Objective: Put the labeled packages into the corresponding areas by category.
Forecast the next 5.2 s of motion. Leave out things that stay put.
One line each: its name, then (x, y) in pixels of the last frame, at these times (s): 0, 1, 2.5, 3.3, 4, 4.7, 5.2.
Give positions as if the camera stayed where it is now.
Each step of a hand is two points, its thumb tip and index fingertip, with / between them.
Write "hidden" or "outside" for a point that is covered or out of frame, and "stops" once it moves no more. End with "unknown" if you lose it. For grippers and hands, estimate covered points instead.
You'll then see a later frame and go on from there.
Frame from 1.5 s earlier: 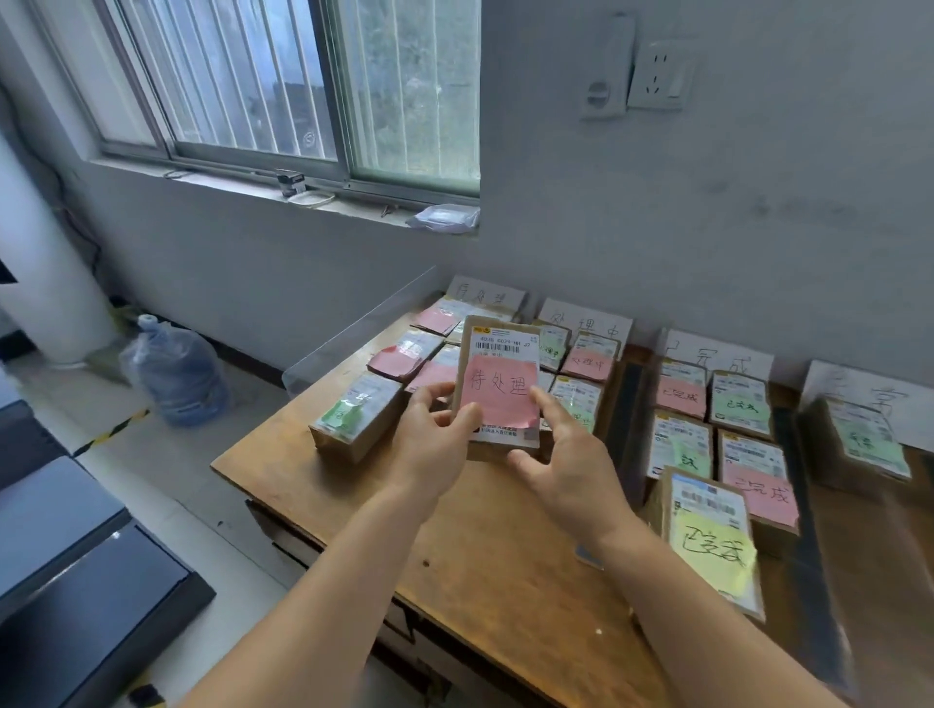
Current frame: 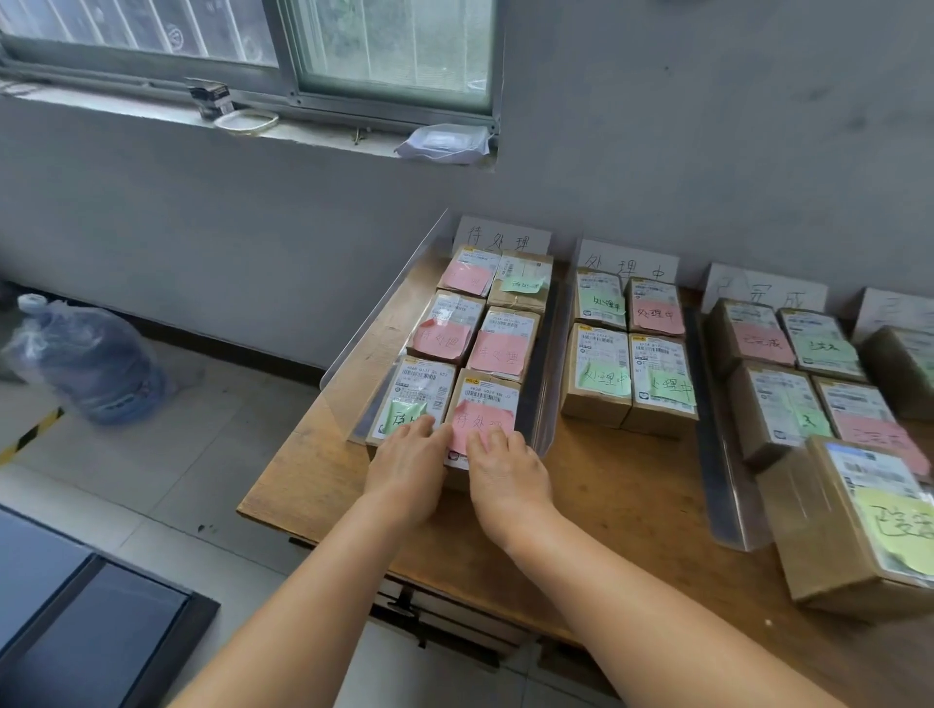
left hand: (438, 463)/(449, 430) (861, 564)/(870, 459) outside outside outside outside outside
right hand: (479, 463)/(472, 431) (893, 581)/outside outside outside outside outside outside

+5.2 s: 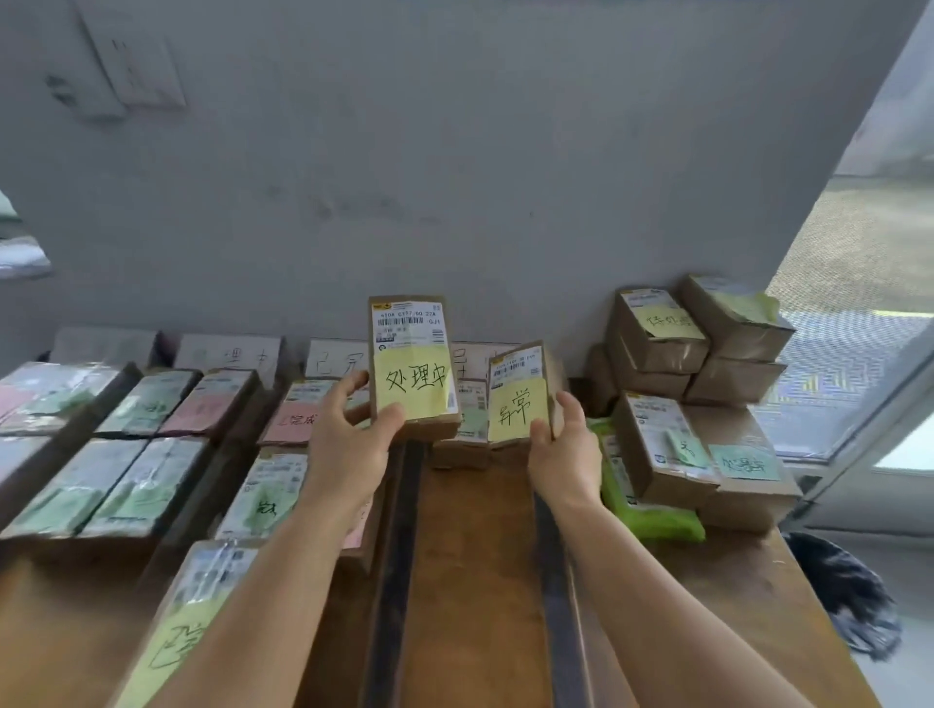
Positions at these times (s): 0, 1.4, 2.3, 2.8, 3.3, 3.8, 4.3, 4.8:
small box with yellow 处理中 note: (413, 366) (410, 375) (309, 520) outside outside outside outside outside
small box with yellow 异常 note: (522, 397) (514, 417) stops
left hand: (400, 405)/(368, 368) (401, 415)/(384, 381) (316, 551)/(276, 498) outside outside outside outside (38, 664)/(45, 554)
right hand: (543, 415)/(561, 388) (521, 459)/(516, 415) (367, 516)/(390, 471) (100, 616)/(105, 564) outside outside outside (77, 681)/(120, 561)

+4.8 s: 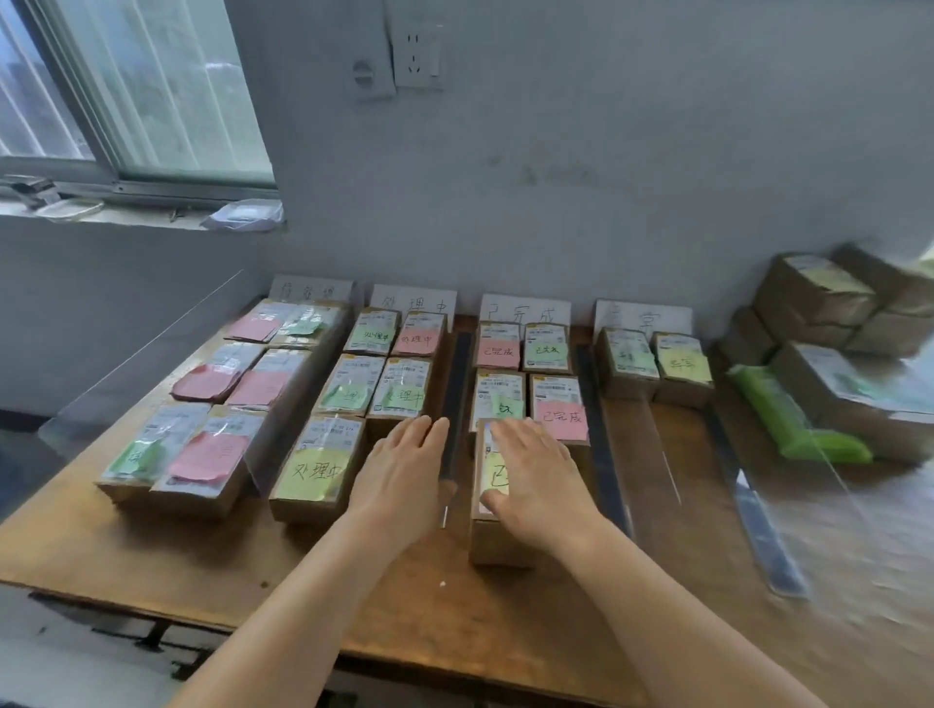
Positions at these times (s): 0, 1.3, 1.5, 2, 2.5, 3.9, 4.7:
small box with yellow 待处理 note: (823, 288) (823, 288) (823, 288) (823, 288) (823, 286) (830, 268) (683, 352)
small box with loose yellow 异常 note: (887, 274) (887, 274) (887, 274) (887, 274) (896, 273) (886, 263) (746, 358)
left hand: (449, 470)/(445, 398) outside/(921, 345) (933, 365)/(912, 309) (898, 307)/(857, 272) (858, 284)/(816, 273) (869, 283)/(827, 255) (704, 383)/(664, 337)
right hand: (477, 483)/(491, 409) outside outside outside (913, 280)/outside outside (789, 391)/(822, 365)

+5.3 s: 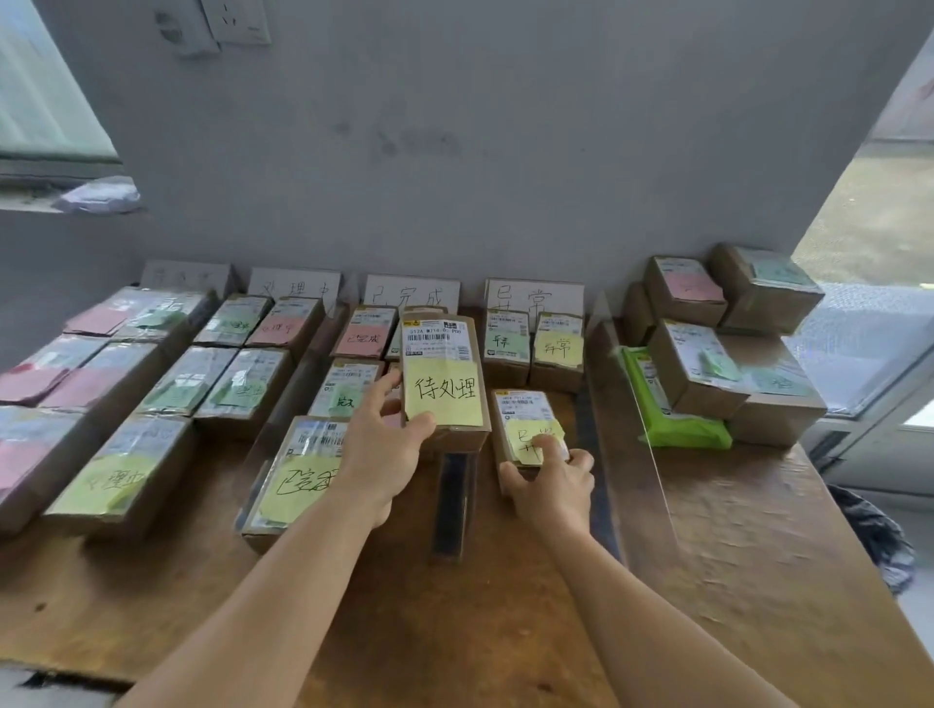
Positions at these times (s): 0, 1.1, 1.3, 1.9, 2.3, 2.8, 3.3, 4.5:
small box with yellow 待处理 note: (444, 380) (390, 339) (302, 346) outside outside outside outside outside
small box with loose yellow 异常 note: (528, 431) (503, 408) stops
left hand: (432, 416)/(403, 369) (386, 383)/(355, 338) (310, 392)/(277, 346) outside outside outside outside (105, 408)/(132, 343)
right hand: (506, 459)/(536, 435) (411, 378)/(429, 326) (332, 399)/(353, 332) outside outside outside outside/(26, 346) (133, 424)/(184, 364)

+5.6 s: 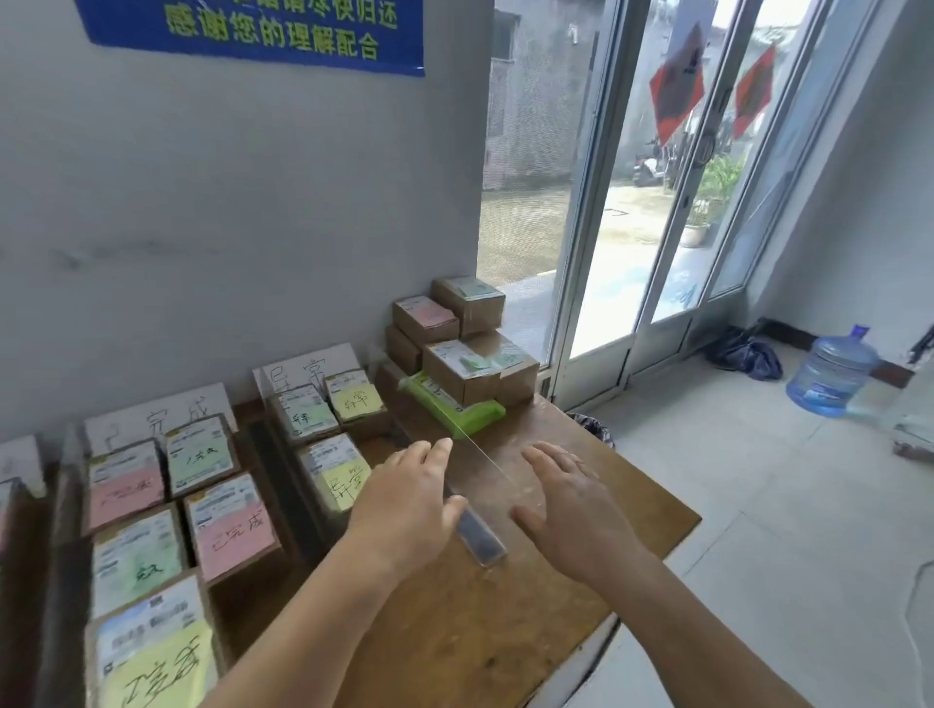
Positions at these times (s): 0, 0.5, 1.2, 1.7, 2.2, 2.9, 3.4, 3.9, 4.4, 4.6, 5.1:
small box with green 已完成 note: (461, 369) (461, 369) (462, 362) (457, 365) (455, 364) (449, 346) (448, 360) (464, 360) (454, 349) (425, 363) (293, 452)
larger plain box with green 处理中 note: (505, 363) (505, 363) (505, 363) (505, 363) (505, 363) (505, 363) (498, 357) (519, 348) (510, 326) (489, 335) (386, 396)
left hand: (469, 483)/(451, 419) (485, 389)/(464, 351) (485, 359)/(446, 356) (458, 357)/(448, 372) (466, 367)/(449, 375) (464, 349)/(443, 347) (461, 363)/(435, 361) (480, 367)/(447, 362) (463, 364)/(436, 349) (431, 377)/(398, 362) (293, 490)/(260, 466)
right hand: (504, 498)/(518, 436) (524, 399)/(534, 362) (511, 378)/(492, 357) (503, 379)/(480, 365) (492, 372)/(478, 358) (490, 339)/(487, 327) (488, 376)/(515, 343) (520, 365)/(540, 335) (507, 359)/(531, 314) (486, 377)/(511, 325) (378, 465)/(410, 383)

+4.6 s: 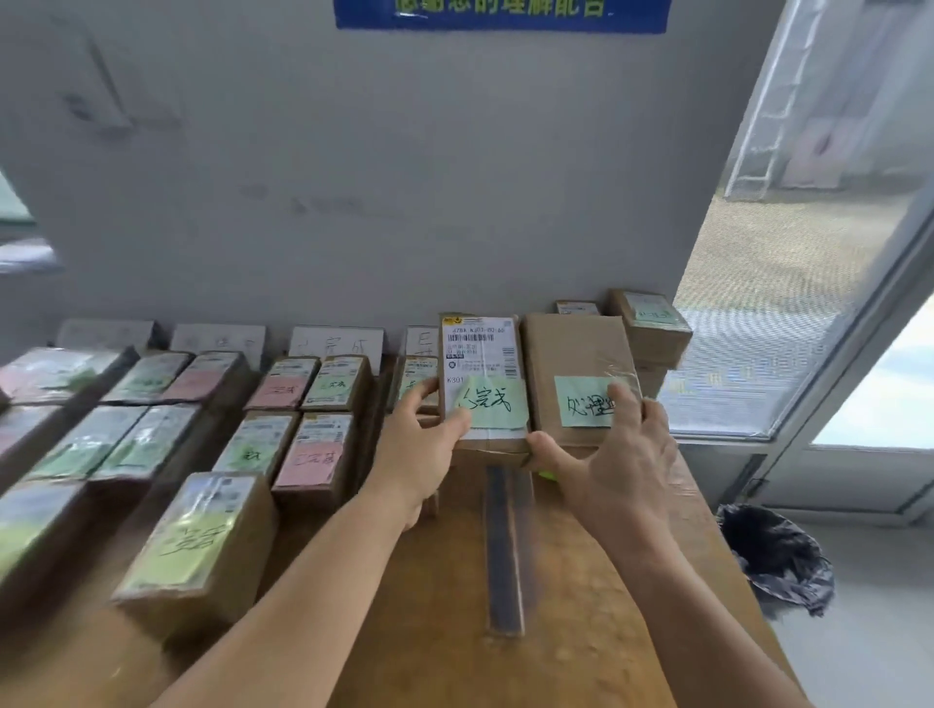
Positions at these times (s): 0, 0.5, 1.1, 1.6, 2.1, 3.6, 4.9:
small box with green 已完成 note: (483, 387) (262, 432) (269, 608) (271, 621) (276, 566) stops
larger plain box with green 处理中 note: (579, 382) (375, 416) (332, 450) (315, 465) (319, 455) outside outside
left hand: (468, 407)/(448, 375) (247, 463)/(225, 429) (243, 633)/(221, 601) (292, 679)/(288, 618) (280, 621)/(284, 560) outside (16, 589)/(26, 503)
right hand: (533, 435)/(612, 381) (327, 480)/(420, 406) (302, 507)/(384, 426) (291, 517)/(366, 435) (295, 507)/(374, 426) outside/(5, 562) (45, 606)/(100, 505)

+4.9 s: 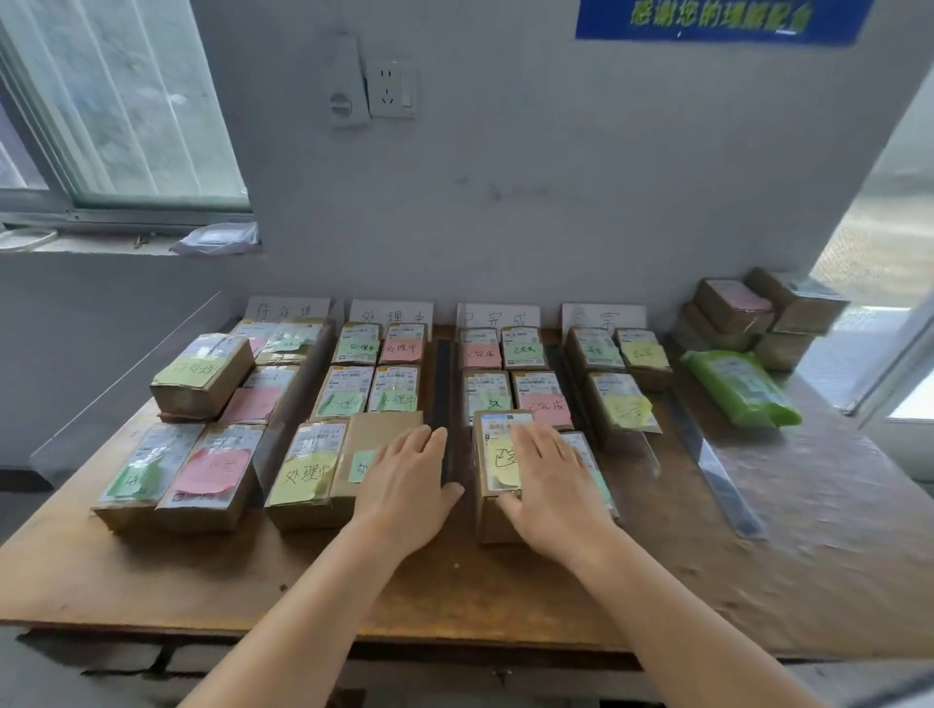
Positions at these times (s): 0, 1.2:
left hand: (462, 473)/(444, 412) (910, 430)/(864, 377)
right hand: (492, 483)/(514, 411) outside

